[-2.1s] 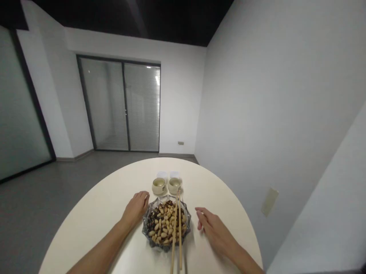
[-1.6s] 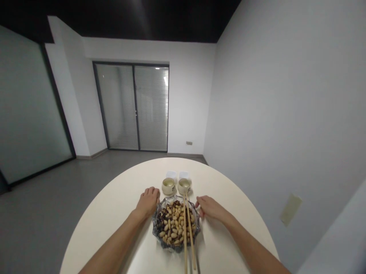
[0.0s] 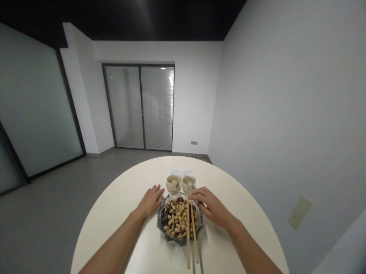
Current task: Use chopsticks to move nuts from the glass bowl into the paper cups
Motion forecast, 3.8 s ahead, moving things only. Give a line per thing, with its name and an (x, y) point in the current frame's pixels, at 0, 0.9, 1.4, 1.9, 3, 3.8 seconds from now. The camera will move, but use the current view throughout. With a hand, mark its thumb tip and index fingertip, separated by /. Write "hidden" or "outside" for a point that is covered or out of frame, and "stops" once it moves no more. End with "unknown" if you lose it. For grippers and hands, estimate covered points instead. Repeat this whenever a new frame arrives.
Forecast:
pair of wooden chopsticks: (191, 225) (201, 227) (208, 206) (206, 201) (211, 201) (210, 203)
left hand: (163, 196)/(164, 190) (162, 193)/(162, 187) (182, 202)/(186, 192) (179, 198)/(182, 198) (168, 199)/(167, 204) (168, 199)/(168, 203)
right hand: (200, 202)/(187, 198) (197, 209)/(188, 211) (194, 206)/(189, 205) (197, 203)/(194, 199) (211, 198)/(211, 199) (211, 201)/(209, 201)

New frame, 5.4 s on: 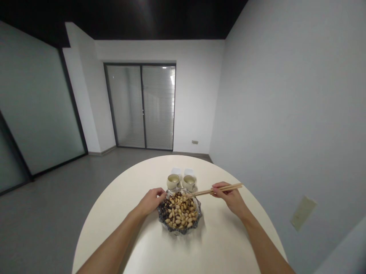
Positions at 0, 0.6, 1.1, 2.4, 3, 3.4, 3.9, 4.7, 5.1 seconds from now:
pair of wooden chopsticks: (215, 190) (217, 184) (215, 185) (209, 179) (212, 188) (209, 191) (211, 192) (211, 193) (208, 190)
small tan nut: (189, 195) (192, 179) (190, 182) hidden hidden hidden hidden hidden hidden
right hand: (213, 189)/(213, 187) (213, 183)/(213, 182) (211, 184)/(209, 184) (206, 175)/(206, 175) (214, 182)/(211, 186) (209, 187)/(208, 189) (208, 190)/(209, 191) (208, 192)/(208, 191) (206, 189)/(205, 189)

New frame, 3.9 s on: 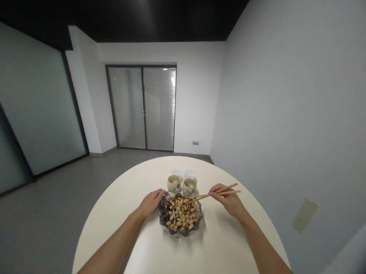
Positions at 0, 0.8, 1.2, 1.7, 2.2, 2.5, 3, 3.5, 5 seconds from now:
pair of wooden chopsticks: (212, 194) (212, 195) (209, 192) (211, 193) (214, 192) (213, 190) (214, 189) (214, 190) (217, 187)
small tan nut: hidden hidden hidden hidden (185, 195) (184, 193) (184, 191) (185, 192) (189, 186)
right hand: (209, 192)/(210, 193) (209, 194)/(209, 193) (207, 190)/(206, 190) (210, 191)/(209, 191) (214, 187)/(213, 187) (214, 186)/(213, 185) (216, 185)/(215, 184) (216, 185)/(215, 184) (218, 183)/(217, 182)

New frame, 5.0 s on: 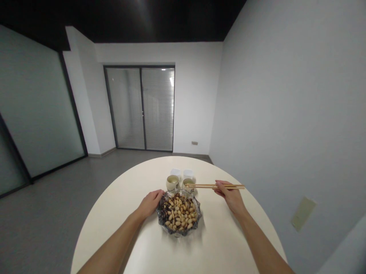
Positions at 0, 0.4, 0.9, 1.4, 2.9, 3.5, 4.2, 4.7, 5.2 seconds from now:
pair of wooden chopsticks: (216, 186) (217, 185) (215, 186) (215, 186) (207, 197) (207, 196) (208, 195) (208, 193) (210, 192)
left hand: (164, 191)/(166, 200) (165, 191)/(166, 199) (166, 191)/(169, 192) stops
right hand: (217, 182)/(215, 182) (216, 181)/(216, 181) (213, 182)/(213, 182) (212, 184)/(211, 183) (206, 190)/(205, 189) (206, 190)/(206, 190) (206, 189)/(207, 190) (208, 188)/(208, 187) (210, 186)/(209, 185)

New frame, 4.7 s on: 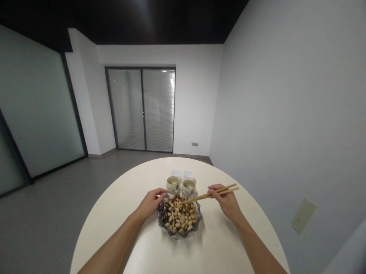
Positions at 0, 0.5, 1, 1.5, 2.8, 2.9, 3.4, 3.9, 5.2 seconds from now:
pair of wooden chopsticks: (209, 195) (210, 193) (210, 193) (209, 194) (209, 195) (210, 194) (213, 190) (215, 188) (215, 188)
small tan nut: hidden hidden hidden hidden hidden (184, 202) (185, 192) (188, 187) (190, 185)

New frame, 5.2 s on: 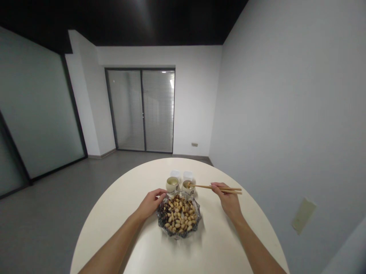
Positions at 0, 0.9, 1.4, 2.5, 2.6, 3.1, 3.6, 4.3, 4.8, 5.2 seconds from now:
pair of wooden chopsticks: (215, 188) (214, 189) (214, 189) (205, 198) (205, 198) (207, 196) stops
right hand: (212, 185)/(211, 185) (211, 185)/(211, 185) (212, 185)/(211, 186) (205, 192)/(205, 194) stops

